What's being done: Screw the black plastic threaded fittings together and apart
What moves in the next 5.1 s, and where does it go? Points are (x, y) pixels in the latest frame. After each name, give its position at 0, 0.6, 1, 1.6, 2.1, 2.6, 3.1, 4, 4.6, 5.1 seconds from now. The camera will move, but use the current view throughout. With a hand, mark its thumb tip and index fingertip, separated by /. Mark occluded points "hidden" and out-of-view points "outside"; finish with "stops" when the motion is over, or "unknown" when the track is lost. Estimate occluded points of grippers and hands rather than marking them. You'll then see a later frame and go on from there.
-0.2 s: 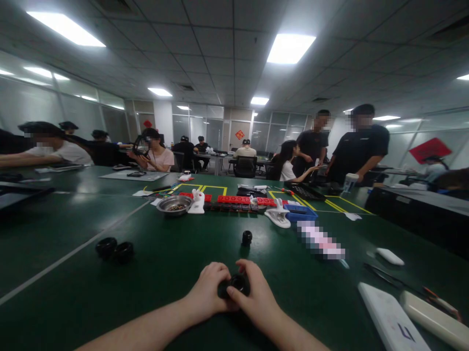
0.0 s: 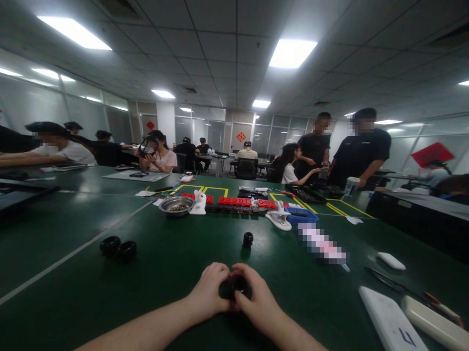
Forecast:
right hand: (242, 294)/(234, 269) (242, 292)/(237, 265) (244, 292)/(237, 267) (245, 291)/(238, 265) (245, 291)/(238, 265) (243, 289)/(240, 263) stops

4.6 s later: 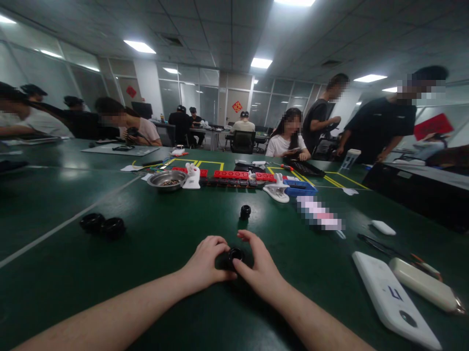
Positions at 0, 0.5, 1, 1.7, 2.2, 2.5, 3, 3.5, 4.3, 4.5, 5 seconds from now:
right hand: (240, 261)/(239, 234) (237, 265)/(237, 234) (235, 264)/(237, 238) (241, 269)/(233, 237) (240, 265)/(235, 236) (234, 260)/(238, 236) (235, 261)/(237, 236) (235, 263)/(239, 235) (239, 269)/(234, 235) (231, 268)/(236, 237) (232, 266)/(238, 233)

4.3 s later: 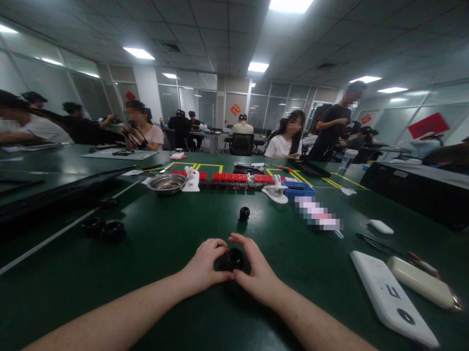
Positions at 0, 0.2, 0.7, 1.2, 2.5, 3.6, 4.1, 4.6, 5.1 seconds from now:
right hand: (238, 270)/(233, 237) (230, 270)/(235, 239) (231, 267)/(237, 235) (232, 265)/(236, 236) (239, 269)/(235, 231) (233, 264)/(236, 235) (232, 265)/(238, 236) (230, 267)/(237, 237) (228, 272)/(232, 239)

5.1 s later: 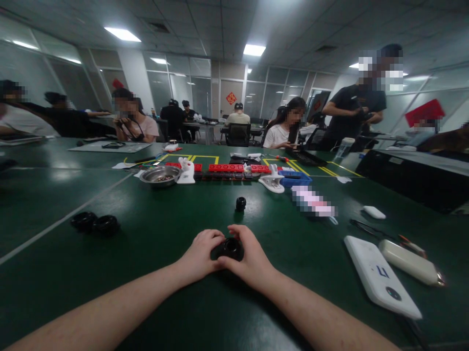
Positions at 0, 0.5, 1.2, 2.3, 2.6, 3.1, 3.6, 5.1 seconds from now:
right hand: (223, 260)/(228, 229) (224, 258)/(229, 231) (231, 255)/(230, 227) (238, 253)/(235, 224) (228, 257)/(235, 227) (229, 258)/(233, 225) (231, 254)/(234, 224) (231, 253)/(231, 225)

